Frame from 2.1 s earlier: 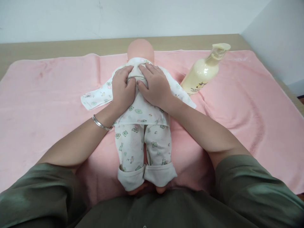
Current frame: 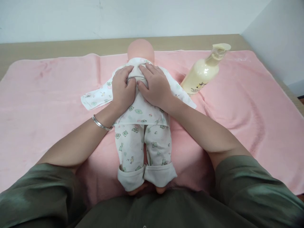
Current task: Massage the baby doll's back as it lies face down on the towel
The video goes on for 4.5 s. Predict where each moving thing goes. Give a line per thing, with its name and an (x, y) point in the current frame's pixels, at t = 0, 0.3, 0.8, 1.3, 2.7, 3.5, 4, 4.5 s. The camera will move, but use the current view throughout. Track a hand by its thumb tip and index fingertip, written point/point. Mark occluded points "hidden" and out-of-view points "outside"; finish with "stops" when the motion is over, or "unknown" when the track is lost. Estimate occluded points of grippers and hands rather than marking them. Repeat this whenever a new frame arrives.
left hand: (134, 78)/(136, 68) (134, 77)/(136, 68) (133, 76)/(137, 70) (132, 76)/(136, 71) (138, 78)/(140, 70) (140, 82)/(142, 73) (139, 81)/(142, 76) (135, 76)/(138, 71)
right hand: (138, 80)/(136, 66) (138, 77)/(140, 62) (139, 85)/(133, 68) (137, 90)/(134, 72) (143, 79)/(146, 66) (144, 76)/(152, 64) (144, 74)/(149, 66) (141, 81)/(144, 65)

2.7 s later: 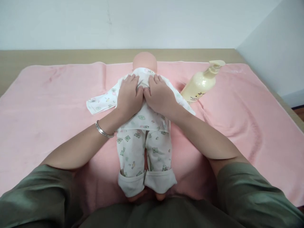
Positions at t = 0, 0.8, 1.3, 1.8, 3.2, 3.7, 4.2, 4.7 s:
left hand: (141, 86)/(143, 79) (143, 90)/(145, 82) (142, 89)/(145, 85) (139, 84)/(142, 80) (144, 85)/(145, 78) (149, 71)/(151, 63) (168, 50)/(195, 67) (128, 32)/(170, 44)
right hand: (146, 88)/(149, 75) (147, 84)/(154, 73) (147, 83)/(152, 75) (144, 88)/(147, 74) (147, 85)/(140, 66) (174, 56)/(167, 29) (184, 46)/(183, 61) (186, 53)/(187, 67)

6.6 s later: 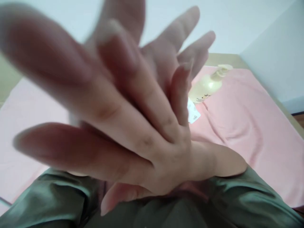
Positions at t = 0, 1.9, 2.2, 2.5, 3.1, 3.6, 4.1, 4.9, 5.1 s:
baby doll in white patterned pajamas: (151, 119) (151, 119) (151, 119) (151, 119) (151, 119) (125, 157) (124, 155) stops

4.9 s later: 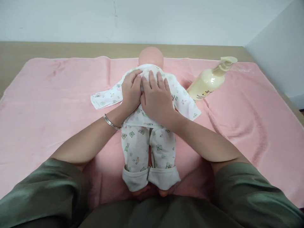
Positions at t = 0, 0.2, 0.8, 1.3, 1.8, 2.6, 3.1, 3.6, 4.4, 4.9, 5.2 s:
left hand: (138, 75)/(144, 72) (137, 76)/(143, 72) (138, 77)/(144, 72) (142, 83)/(146, 72) (142, 83)/(145, 72) (142, 83)/(145, 73) (142, 84)/(145, 73) (142, 83)/(145, 73) (142, 82)/(146, 73) (145, 81)/(146, 74) (145, 79)/(145, 74)
right hand: (144, 91)/(143, 76) (142, 90)/(138, 76) (143, 95)/(137, 79) (151, 79)/(151, 68) (150, 80)/(151, 70) (149, 83)/(149, 71) (148, 82)/(148, 71) stops

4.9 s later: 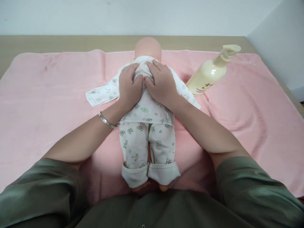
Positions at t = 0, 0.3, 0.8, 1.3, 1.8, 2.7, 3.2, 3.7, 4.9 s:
right hand: (147, 75)/(144, 65) (145, 74)/(144, 64) (146, 75)/(144, 64) (146, 75)/(144, 64) (147, 75)/(144, 63) (147, 74)/(149, 60) (142, 74)/(139, 62) (144, 79)/(145, 66) (146, 76)/(147, 76)

